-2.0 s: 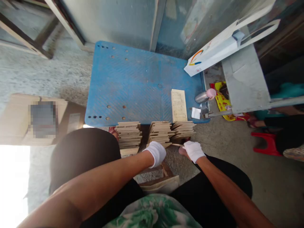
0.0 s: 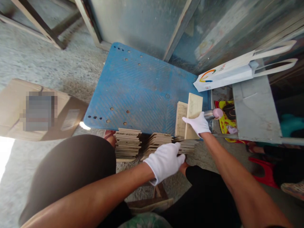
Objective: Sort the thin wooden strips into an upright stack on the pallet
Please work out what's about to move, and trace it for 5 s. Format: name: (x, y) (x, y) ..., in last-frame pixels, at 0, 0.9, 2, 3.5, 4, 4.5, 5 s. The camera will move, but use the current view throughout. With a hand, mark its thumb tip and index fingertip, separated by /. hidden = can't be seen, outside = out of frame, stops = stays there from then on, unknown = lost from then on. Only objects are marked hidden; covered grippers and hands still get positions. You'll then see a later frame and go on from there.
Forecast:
thin wooden strip: (193, 115) (185, 116) stops
thin wooden strip: hidden hidden (187, 152) (202, 164) (186, 145) (182, 139) (193, 113)
left hand: (184, 155)/(180, 151) (163, 172)/(166, 165) (166, 174)/(163, 176) (188, 173)/(187, 165) (190, 155)/(186, 156) (190, 143)/(187, 143) (180, 170)/(178, 157)
right hand: (183, 119)/(204, 112) (175, 119)/(194, 116) (176, 150)/(198, 147) (199, 173)/(233, 154) (168, 170)/(193, 149) unknown

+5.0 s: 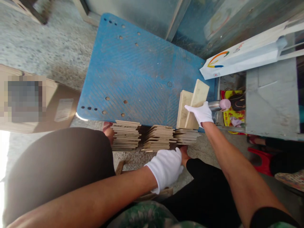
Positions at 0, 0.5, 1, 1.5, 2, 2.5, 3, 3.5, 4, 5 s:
thin wooden strip: (197, 104) (190, 107) (188, 108) stops
thin wooden strip: hidden hidden hidden hidden (187, 141) (187, 142) (188, 143) (193, 153) (209, 174) (191, 137)
left hand: (180, 165)/(179, 152) (166, 167)/(169, 159) (169, 169)/(170, 161) (167, 169)/(167, 162) (167, 169)/(167, 165) (166, 168)/(165, 167) (166, 169)/(164, 167) (181, 163)/(179, 158) (188, 171)/(188, 165) (193, 145)/(186, 156)
right hand: (185, 108)/(204, 101) (179, 109)/(200, 104) (178, 111)/(197, 107) (190, 129)/(209, 129) (176, 142)/(200, 140) (177, 141)/(199, 140) (180, 141)/(197, 140) (195, 154)/(213, 152) (208, 181)/(232, 170) (175, 154)/(197, 137)

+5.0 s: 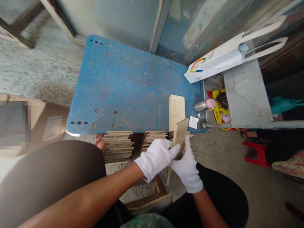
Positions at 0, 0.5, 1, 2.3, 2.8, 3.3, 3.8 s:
thin wooden strip: (180, 139) (185, 118) (181, 107) (179, 111) stops
left hand: (180, 145)/(175, 157) (177, 153)/(172, 150) (168, 165)/(169, 160) (159, 170)/(159, 167) (161, 172)/(160, 170) (159, 171)/(158, 171) (161, 171)/(160, 172)
right hand: (167, 157)/(187, 137) (173, 121)/(190, 112) (171, 108)/(191, 103) (182, 135)/(200, 133) (174, 144)/(194, 139) (175, 145)/(194, 140) (175, 147)/(193, 142)

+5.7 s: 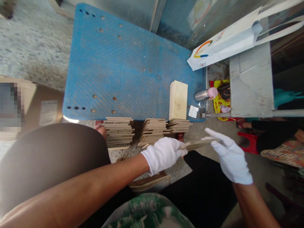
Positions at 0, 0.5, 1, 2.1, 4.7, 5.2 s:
thin wooden strip: (195, 145) (180, 132) (188, 106) (179, 99) stops
thin wooden strip: hidden hidden hidden hidden (201, 155) (192, 135)
left hand: (186, 151)/(185, 154) (180, 135)/(182, 137) (177, 127)/(175, 121) (181, 138)/(181, 138) (180, 153)/(182, 147) (183, 148)/(180, 151)

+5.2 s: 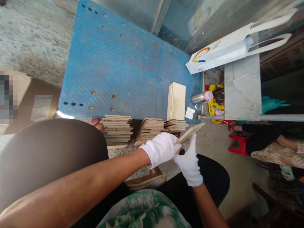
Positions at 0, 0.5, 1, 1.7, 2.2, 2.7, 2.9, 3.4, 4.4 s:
thin wooden strip: (189, 134) (183, 120) (181, 108) (179, 98) stops
thin wooden strip: hidden hidden hidden hidden hidden (177, 130) (177, 130) (177, 129) (201, 151)
left hand: (181, 146)/(178, 149) (179, 130)/(178, 134) (178, 132)/(175, 128) (171, 143)/(171, 137) (171, 148)/(171, 142) (168, 155)/(167, 156) (162, 156)/(161, 156) (160, 154)/(159, 154) (179, 149)/(180, 141)
right hand: (171, 151)/(195, 136) (168, 137)/(189, 123) unknown

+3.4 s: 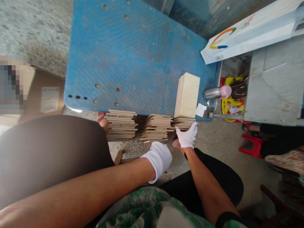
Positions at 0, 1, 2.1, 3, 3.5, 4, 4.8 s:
thin wooden strip: (185, 127) (216, 162) (190, 124) (193, 92) (189, 94) (192, 95) (192, 95)
left hand: (166, 156)/(164, 155) (187, 153)/(188, 144) (188, 137)/(185, 144) (181, 146)/(180, 136) (177, 146)/(177, 137) (178, 145)/(179, 137) (173, 151)/(174, 145)
right hand: (177, 127)/(196, 123) (213, 168)/(268, 155) (171, 145)/(193, 128) (181, 95)/(205, 90) (178, 97)/(199, 94) unknown

